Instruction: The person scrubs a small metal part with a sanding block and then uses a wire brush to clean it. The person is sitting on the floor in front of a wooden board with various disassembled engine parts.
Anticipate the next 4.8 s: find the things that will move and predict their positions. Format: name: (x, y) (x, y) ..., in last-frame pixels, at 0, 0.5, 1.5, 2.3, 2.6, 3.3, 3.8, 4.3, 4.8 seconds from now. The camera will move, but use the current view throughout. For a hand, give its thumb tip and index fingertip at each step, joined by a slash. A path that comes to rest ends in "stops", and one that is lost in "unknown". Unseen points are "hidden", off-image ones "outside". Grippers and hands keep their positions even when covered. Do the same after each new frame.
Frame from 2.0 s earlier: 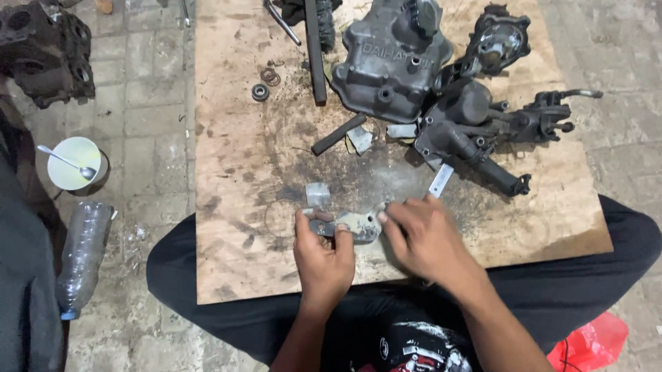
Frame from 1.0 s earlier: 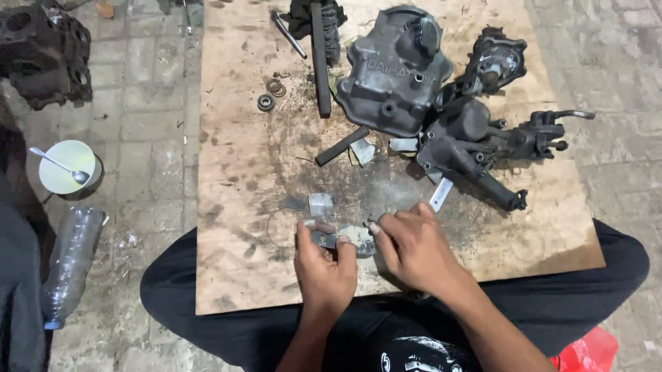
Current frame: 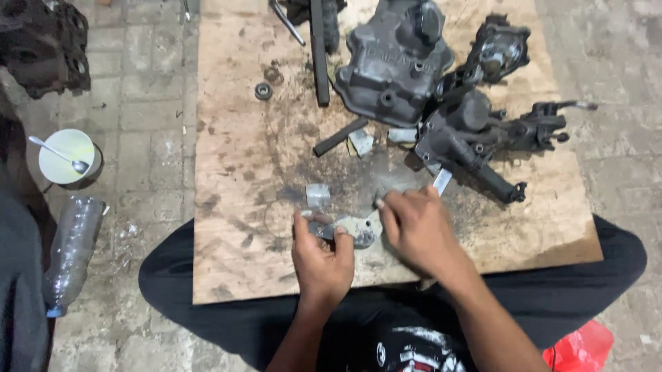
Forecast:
grey folded sandpaper block: (379, 200) (377, 205) (368, 216) (366, 217) (367, 216) (377, 201) (365, 218) (380, 196) (370, 216)
right hand: (387, 206)/(389, 216) (385, 208)/(386, 218) (374, 224)/(380, 235) (372, 227)/(381, 239) (373, 226)/(381, 238) (379, 203)/(382, 217) (368, 225)/(377, 243) (386, 201)/(388, 217) (374, 221)/(378, 237)

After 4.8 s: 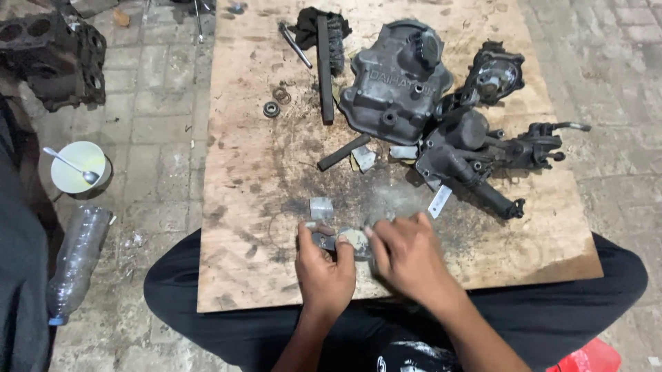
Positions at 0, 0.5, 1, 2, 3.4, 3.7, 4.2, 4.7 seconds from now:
grey folded sandpaper block: (370, 225) (376, 209) (374, 221) (380, 208) (364, 216) (366, 216) (365, 225) (365, 216)
right hand: (373, 229)/(378, 245) (379, 215)/(385, 226) (378, 221)/(382, 242) (382, 212)/(388, 229) (368, 222)/(376, 232) (368, 221)/(377, 235) (370, 227)/(373, 234) (369, 217)/(375, 230)

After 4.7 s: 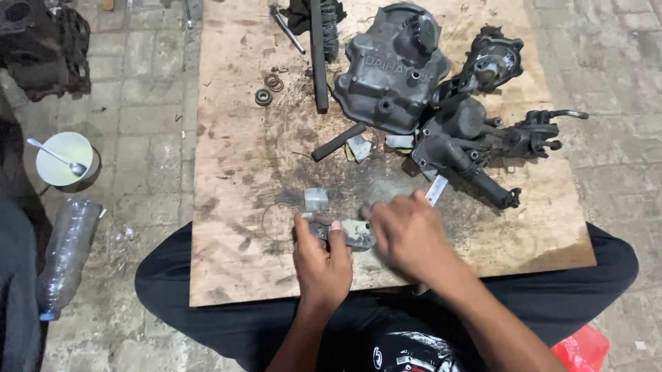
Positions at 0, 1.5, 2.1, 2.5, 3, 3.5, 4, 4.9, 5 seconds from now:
flat angled metal bracket: (353, 231) (358, 236) (364, 239) (359, 238) (359, 236) (361, 231) (355, 222) (349, 216) (347, 217)
grey folded sandpaper block: (367, 210) (373, 193) (384, 200) (370, 212) (383, 192) (436, 212) (450, 205) (384, 205) (385, 207)
left hand: (337, 227)/(328, 219) (345, 233)/(322, 216) (351, 238)/(338, 234) (348, 235)/(333, 226) (347, 235)/(333, 228) (346, 236)/(331, 212) (346, 233)/(343, 235) (332, 249)/(335, 228) (336, 252)/(340, 231)
right hand: (371, 211)/(377, 224) (380, 195)/(387, 211) (389, 190)/(399, 201) (377, 215)/(384, 224) (386, 195)/(395, 207) (435, 205)/(437, 203) (443, 208)/(441, 196) (377, 206)/(381, 201) (375, 207)/(382, 210)

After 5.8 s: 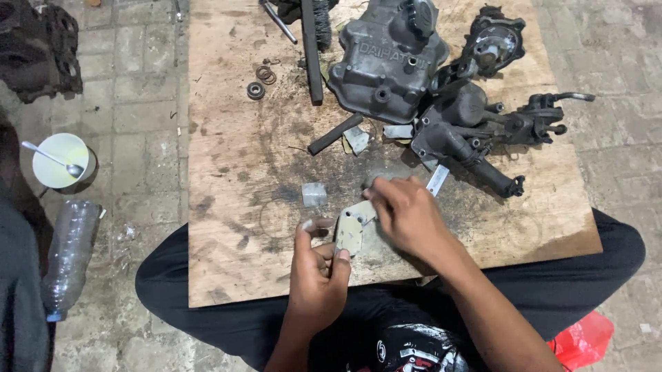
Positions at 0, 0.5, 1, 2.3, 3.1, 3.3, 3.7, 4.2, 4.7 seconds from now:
grey folded sandpaper block: (369, 188) (345, 203) (354, 193) hidden hidden hidden (361, 207) hidden hidden
left hand: (343, 260)/(330, 221) (343, 260)/(330, 222) (344, 255)/(327, 224) (343, 255)/(328, 232) (346, 257)/(324, 228) (347, 258)/(330, 231) (347, 255)/(328, 229) (345, 256)/(331, 234) (341, 257)/(315, 229)
right hand: (377, 195)/(373, 199) (351, 214)/(360, 226) (362, 199)/(366, 213) (352, 235)/(358, 246) (369, 236)/(362, 241) (374, 244)/(364, 251) (374, 217)/(375, 228) (373, 232)/(358, 240) (359, 250)/(348, 242)

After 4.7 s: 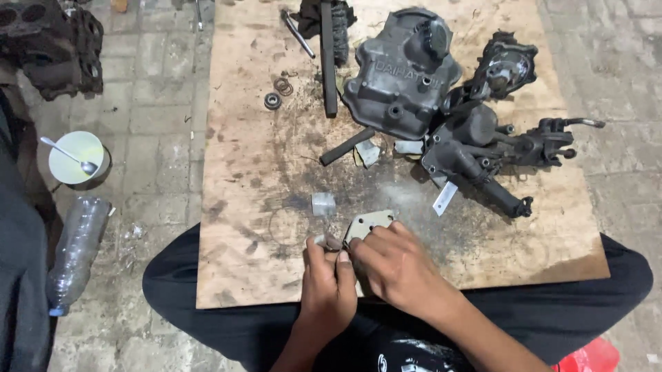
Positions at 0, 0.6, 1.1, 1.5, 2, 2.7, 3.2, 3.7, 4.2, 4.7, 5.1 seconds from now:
flat angled metal bracket: (360, 227) (359, 227) (355, 231) (353, 230) (345, 229) (330, 160) (328, 152) (336, 195) (344, 235) (342, 228) (339, 224)
wooden wire brush: (331, 57) (331, 57) (331, 57) (331, 41) (340, 161) (418, 163) (447, 174) (334, 190) (351, 191) (348, 210) (349, 192)
dark cloth rag: (309, 21) (309, 21) (309, 21) (305, 22) (302, 186) (305, 148) (301, 87) (294, 111) stops
left hand: (347, 264)/(323, 235) (342, 262)/(322, 237) (335, 255)/(331, 236) (334, 256)/(328, 235) (330, 251)/(319, 227) (305, 153)/(308, 150) (304, 140)/(266, 87) (323, 236)/(312, 222) (325, 235)/(318, 220) (323, 232)/(316, 218) (320, 231)/(313, 219)
right hand: (366, 257)/(355, 249) (363, 254)/(354, 252) (327, 114)/(350, 92) (337, 77)/(360, 36) (362, 185)/(367, 165) (430, 198)/(428, 168) (454, 212)/(452, 186) (341, 221)/(335, 178) (366, 226)/(361, 182) (361, 247)/(355, 203) (363, 223)/(358, 184)

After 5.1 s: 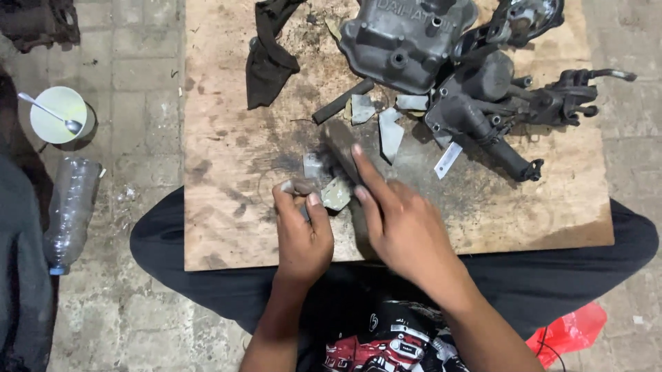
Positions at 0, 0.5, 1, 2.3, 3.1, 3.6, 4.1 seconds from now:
flat angled metal bracket: (336, 193) (332, 192) (333, 194) (339, 194) (352, 186) (352, 191) (345, 174)
wooden wire brush: (343, 158) (343, 169) (343, 180) (349, 194) (395, 194) (353, 177) (367, 151)
left hand: (314, 201)/(308, 187) (313, 198)/(308, 187) (315, 198)/(309, 185) (327, 204)/(313, 191) (332, 200)/(324, 191) (339, 200)/(326, 179) (332, 195)/(324, 183)
right hand: (363, 193)/(359, 148) (366, 206)/(358, 159) (367, 222)/(359, 172) (371, 234)/(368, 187) (421, 237)/(417, 190) (376, 214)/(370, 168) (381, 188)/(379, 144)

